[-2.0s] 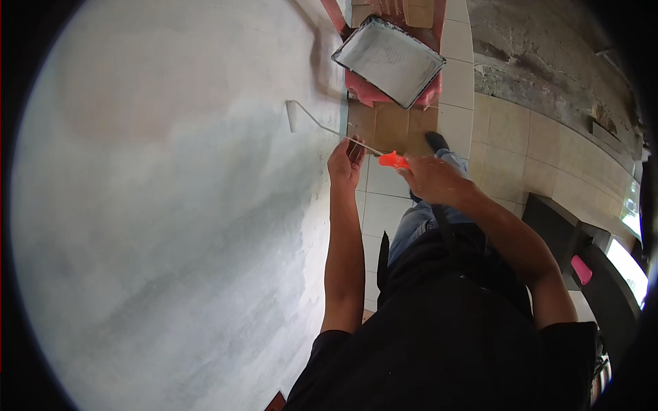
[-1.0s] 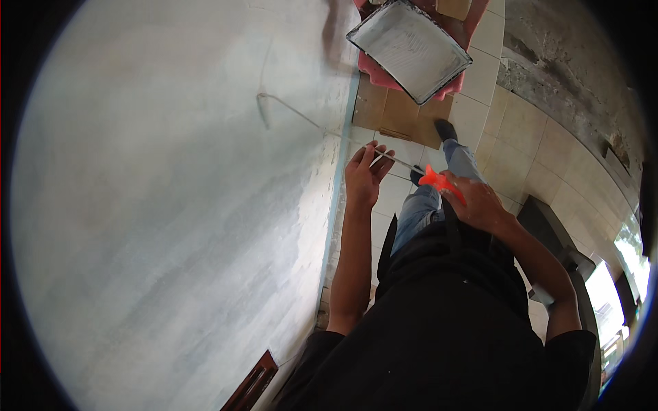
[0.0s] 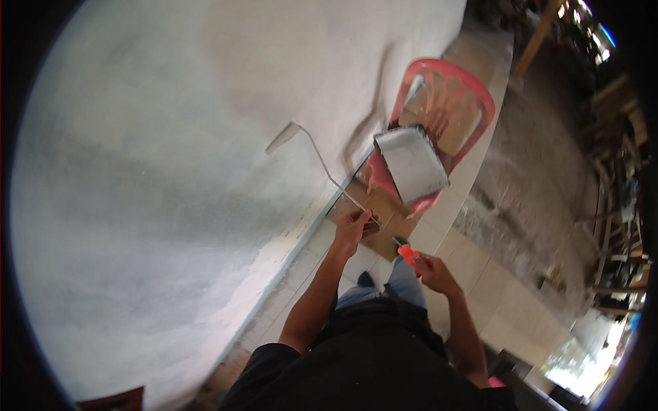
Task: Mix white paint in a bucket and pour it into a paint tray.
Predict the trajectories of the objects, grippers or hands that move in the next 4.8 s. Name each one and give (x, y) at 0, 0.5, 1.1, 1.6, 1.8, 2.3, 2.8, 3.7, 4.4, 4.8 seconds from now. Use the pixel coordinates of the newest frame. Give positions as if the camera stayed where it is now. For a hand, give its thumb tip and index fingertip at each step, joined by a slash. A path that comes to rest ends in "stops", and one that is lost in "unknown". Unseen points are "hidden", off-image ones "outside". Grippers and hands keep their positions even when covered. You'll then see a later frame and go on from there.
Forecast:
paint roller with orange handle: (355, 201) (360, 185) (370, 191) (363, 179) (363, 178) (361, 198) (352, 213) (349, 221) (417, 241) (440, 230)
left hand: (367, 211)/(372, 213) (379, 200)/(383, 202) (381, 199)/(385, 201) (383, 189)/(387, 191) (383, 189)/(386, 191) (382, 212)/(386, 215) (369, 222)/(371, 225) (366, 230)/(369, 232) (363, 262)/(364, 263) (321, 297)/(322, 297)
right hand: (416, 259)/(411, 256) (421, 243)/(416, 252) (421, 234)/(422, 246) (431, 225)/(434, 237) (428, 225)/(430, 237) (425, 244)/(428, 255) (407, 253)/(413, 266) (404, 262)/(409, 273) (429, 301)/(435, 299) (451, 274)/(451, 282)

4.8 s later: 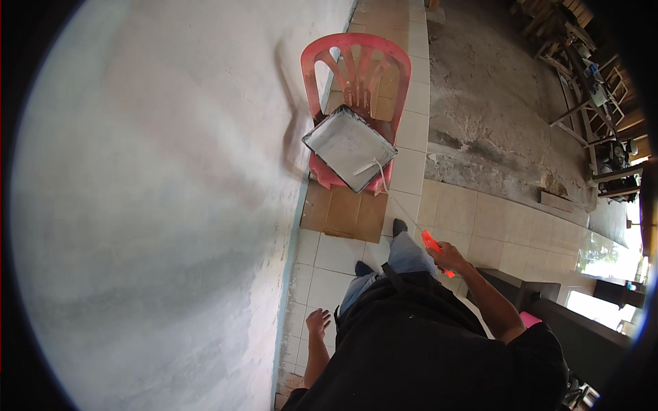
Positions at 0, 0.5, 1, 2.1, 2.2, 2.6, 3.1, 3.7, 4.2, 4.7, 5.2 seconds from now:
paint roller with orange handle: (402, 209) (403, 196) (404, 206) (412, 193) (413, 184) (426, 127) (445, 58) (433, 23) (441, 0) (477, 2) (531, 43)
black paint tray coated in white paint: (350, 148) (350, 148) (350, 149) (336, 140) (331, 130) (334, 42) outside outside outside outside (490, 9)
left hand: (320, 309)/(322, 308) (338, 248)/(336, 249) (341, 192)/(336, 200) (322, 181)/(321, 182) (323, 183)/(316, 177) (310, 108)/(298, 101) (361, 14)/(357, 25) (369, 7)/(369, 15) outside/(374, 5) outside/(386, 3) (475, 24)/(469, 22)
right hand: (428, 249)/(434, 255) (440, 236)/(447, 237) (432, 250)/(439, 251) (454, 240)/(456, 244) (464, 237)/(464, 238) (495, 205)/(488, 201) (504, 123)/(502, 128) (490, 55)/(493, 70) (492, 21)/(491, 31) (520, 34)/(522, 49) (546, 72)/(544, 84)

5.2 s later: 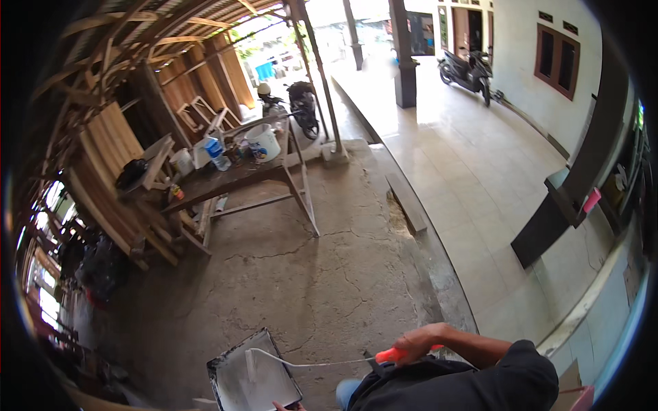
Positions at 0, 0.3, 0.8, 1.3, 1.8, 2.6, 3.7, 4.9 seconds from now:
paint roller with orange handle: (329, 364) (292, 302) (270, 208) (246, 183) (230, 176) (209, 186) (215, 193) (215, 211)
black paint tray coated in white paint: (253, 378) (231, 322) (226, 210) (215, 197) (218, 198) (216, 193) (218, 179) (219, 195)
left hand: (288, 403)/(276, 400) (245, 343)/(250, 345) (218, 232)/(225, 235) (210, 212)/(216, 217) (215, 212)/(222, 217) (222, 217)/(212, 227) (215, 186)/(213, 191) (212, 206)/(213, 211)
right hand: (399, 369)/(404, 363) (349, 315)/(358, 316) (301, 221)/(315, 225) (266, 185)/(281, 187) (238, 176)/(252, 182) (202, 195)/(209, 207) (262, 108)/(265, 116) (260, 109)/(264, 116)

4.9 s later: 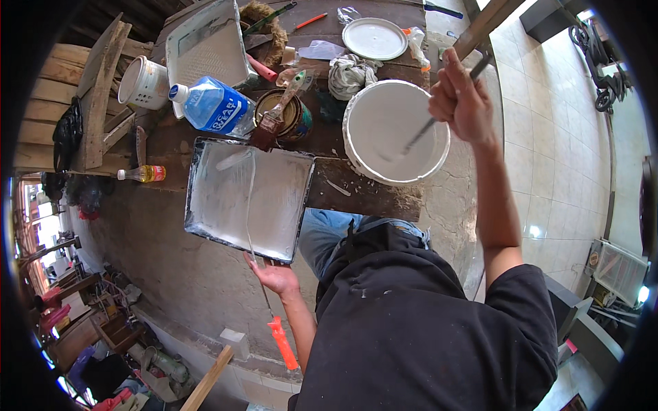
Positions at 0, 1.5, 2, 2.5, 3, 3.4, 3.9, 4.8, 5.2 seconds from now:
thin dark stirring rod: (447, 104) (437, 71) (437, 71) (437, 71) (437, 71) (441, 107) (459, 95) (457, 80) (441, 73)
small white piece of paper: (321, 50) (321, 50) (320, 46) (333, 102) (337, 124) stops
right hand: (462, 54)/(462, 95) (344, 39)/(350, 32) (329, 66)/(328, 58) (319, 75)/(329, 85) (482, 40)/(531, 37) (484, 29)/(479, 67) (498, 22)/(499, 69) (486, 17)/(493, 58) (471, 6)/(474, 46)

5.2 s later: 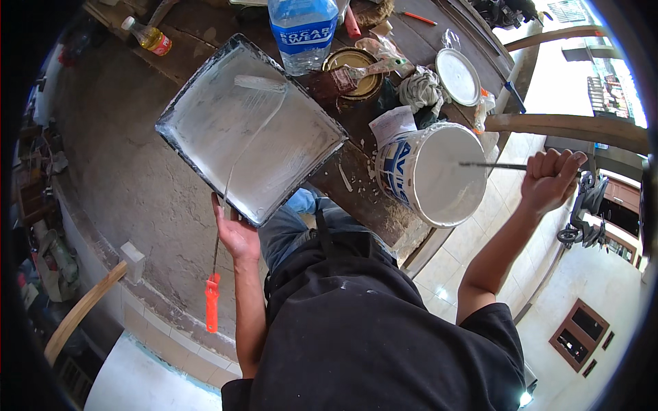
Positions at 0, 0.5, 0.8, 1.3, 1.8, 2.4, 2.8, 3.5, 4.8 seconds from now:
thin dark stirring rod: (519, 167) (506, 176) (517, 175) (506, 180) (505, 186) (523, 163) (521, 158) (526, 163) (519, 166)
right hand: (577, 156)/(557, 177) (574, 179)/(551, 194) (576, 172)/(550, 190) (573, 176)/(549, 197) (564, 154)/(546, 180) (577, 151)/(554, 173) (578, 148)/(558, 170) (574, 129)/(559, 161) (547, 152)/(521, 169)

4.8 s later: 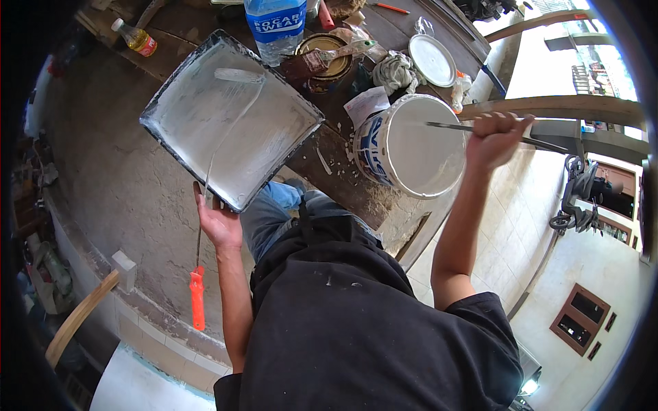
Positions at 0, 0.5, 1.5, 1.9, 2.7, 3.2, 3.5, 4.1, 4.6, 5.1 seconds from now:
thin dark stirring rod: (498, 134) (480, 133) (475, 138) (482, 130) (502, 132) (497, 129) (475, 145) (492, 125) (491, 116) (497, 111)
right hand: (525, 116)/(499, 135) (513, 114)/(486, 139) (496, 108)/(478, 139) (515, 107)/(491, 130) (519, 105)/(501, 132) (510, 100)/(497, 129) (487, 107)/(480, 145) (507, 92)/(494, 127) (506, 87)/(494, 116) (505, 83)/(497, 114)

